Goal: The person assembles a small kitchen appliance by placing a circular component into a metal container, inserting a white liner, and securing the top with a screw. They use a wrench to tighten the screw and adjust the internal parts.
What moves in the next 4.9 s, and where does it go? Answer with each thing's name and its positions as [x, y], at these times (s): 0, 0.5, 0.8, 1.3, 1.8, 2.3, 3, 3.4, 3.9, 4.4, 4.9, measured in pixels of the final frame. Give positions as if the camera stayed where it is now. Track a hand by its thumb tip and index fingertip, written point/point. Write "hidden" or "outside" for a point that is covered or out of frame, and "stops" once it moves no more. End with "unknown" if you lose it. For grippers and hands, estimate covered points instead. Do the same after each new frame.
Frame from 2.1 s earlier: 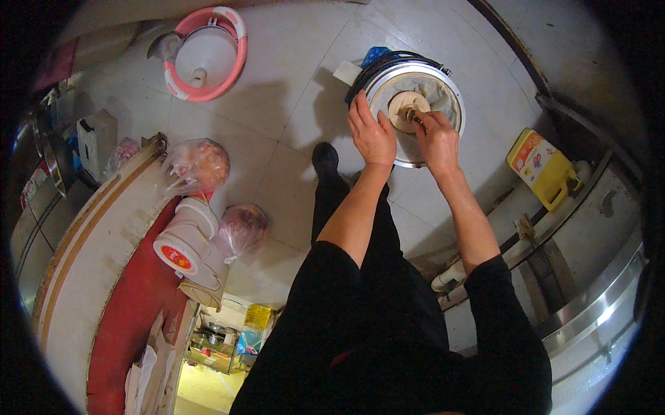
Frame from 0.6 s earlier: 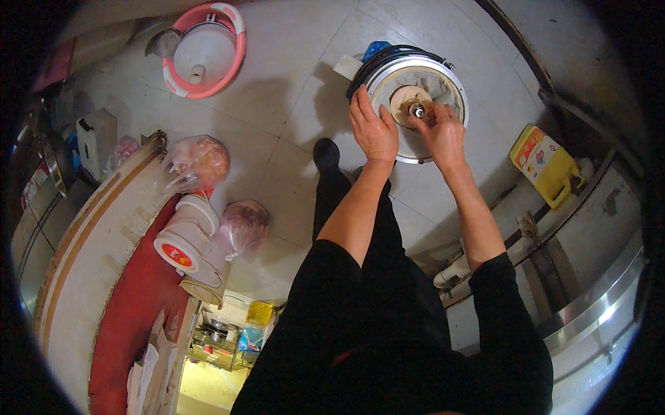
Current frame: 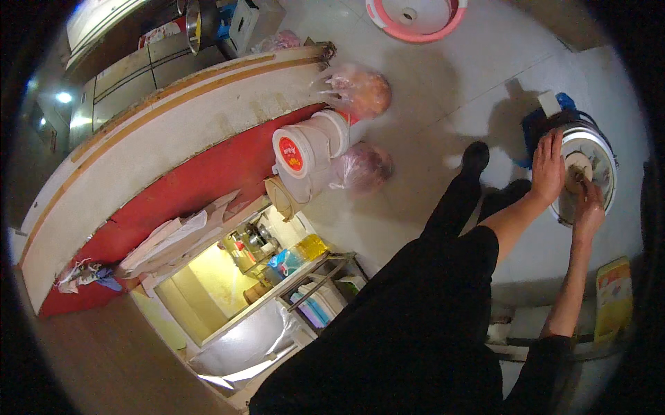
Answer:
metal screw nut: [580, 176] [584, 171] [588, 169] [576, 179] [594, 188] [593, 182] stops
left hand: [558, 158]/[554, 131] [567, 177]/[553, 130] [449, 245]/[440, 209] [440, 251]/[427, 224] [454, 253]/[442, 227] [453, 251]/[440, 227] [451, 251]/[438, 226] [452, 251]/[440, 225] [452, 249]/[438, 225] stops
right hand: [584, 185]/[586, 177] [586, 178]/[589, 173] [592, 180]/[594, 176] [573, 184]/[580, 181] [594, 200]/[598, 193] [590, 193]/[594, 183] [589, 191]/[597, 188] [589, 196]/[592, 185] [585, 186]/[597, 192] [588, 191]/[593, 186] [588, 189]/[591, 185]

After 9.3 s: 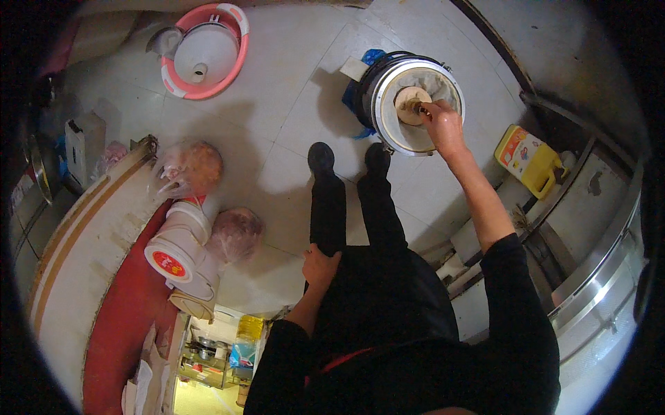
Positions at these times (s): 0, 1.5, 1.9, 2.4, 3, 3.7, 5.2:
metal screw nut: [420, 107] [420, 108] [419, 108] [423, 108] [421, 108] [437, 127] [419, 108]
left hand: [339, 255]/[314, 248] [338, 255]/[313, 247] [339, 255]/[313, 247] [339, 255]/[314, 247] [340, 234]/[314, 229] [223, 76]/[207, 76] [318, 234]/[316, 221]
right hand: [424, 114]/[424, 106] [423, 114]/[425, 106] [419, 114]/[431, 111] [422, 113]/[428, 110] [423, 115]/[429, 110] [436, 132]/[441, 123] unknown

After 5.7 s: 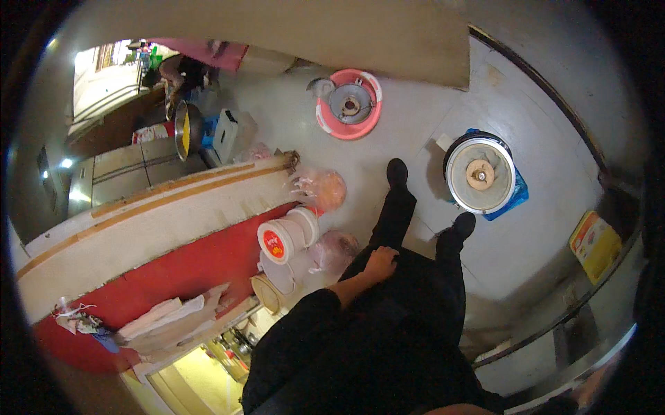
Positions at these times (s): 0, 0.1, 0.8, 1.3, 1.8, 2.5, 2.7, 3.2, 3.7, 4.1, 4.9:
silver ring wrench: hidden hidden hidden hidden hidden [369, 148] [396, 176] [437, 257] [437, 246] hidden hidden
left hand: [394, 264]/[397, 254] [394, 263]/[396, 254] [393, 243]/[388, 237] [415, 195]/[411, 188] [408, 175]/[404, 168] [413, 189]/[414, 189] [373, 200]/[378, 196] [417, 237]/[421, 234] [390, 264]/[387, 245] [166, 378]/[159, 372] [110, 393]/[101, 389]

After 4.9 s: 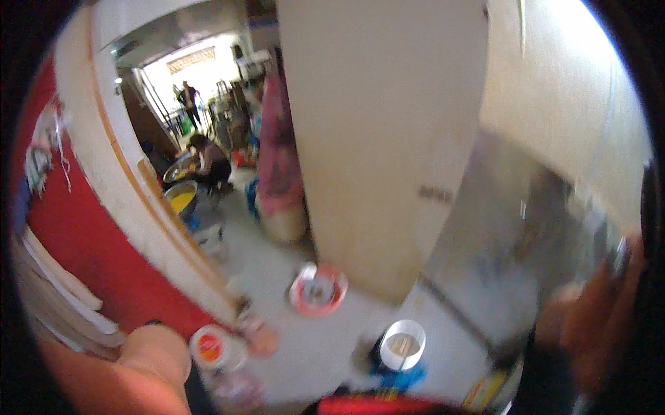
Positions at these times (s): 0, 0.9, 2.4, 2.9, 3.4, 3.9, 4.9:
metal screw nut: [405, 348] [405, 348] [399, 358] stops
round metal-rimmed filter basket with white liner: [402, 345] [402, 345] [404, 353] [404, 352] [401, 354] [394, 361] [396, 357]
silver ring wrench: [620, 259] [429, 370] [392, 371] [392, 372] [394, 372] [404, 369] [392, 371]
left hand: [174, 292]/[173, 272] [343, 268]/[343, 255] [381, 354]/[376, 349] [380, 353]/[377, 349] [380, 358]/[374, 356] [373, 381]/[368, 375] [379, 371]/[372, 371]
right hand: [588, 374]/[623, 305] [425, 378]/[418, 380] [387, 378]/[381, 382] [390, 381]/[386, 385] [391, 381]/[387, 386] [410, 376]/[410, 383] [389, 380]/[385, 385]

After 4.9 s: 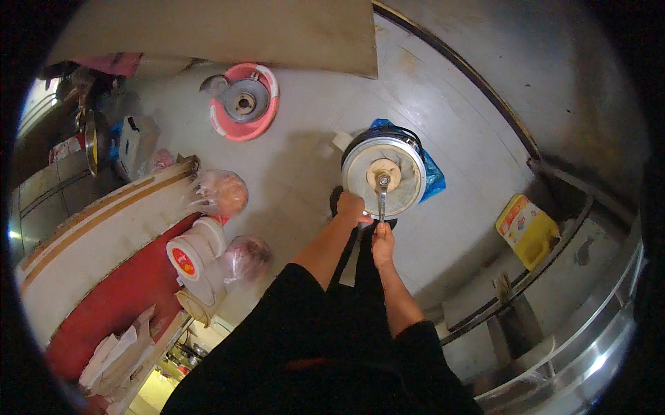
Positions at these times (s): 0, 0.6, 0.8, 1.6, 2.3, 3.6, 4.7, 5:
silver ring wrench: [382, 203] [297, 260] [307, 283] [314, 284] [315, 282] [383, 208] [395, 207] [381, 209]
left hand: [364, 203]/[355, 201] [290, 244]/[301, 254] [295, 265]/[303, 277] [306, 265]/[313, 279] [311, 265]/[316, 277] [347, 189]/[339, 178] [349, 192]/[341, 184] [349, 193]/[341, 186]
right hand: [380, 223]/[375, 233] [401, 172]/[402, 164] [418, 185]/[420, 185] [418, 181]/[427, 183] [351, 205]/[352, 206] [382, 231]/[377, 230] [405, 231]/[401, 233] [380, 233]/[375, 235]

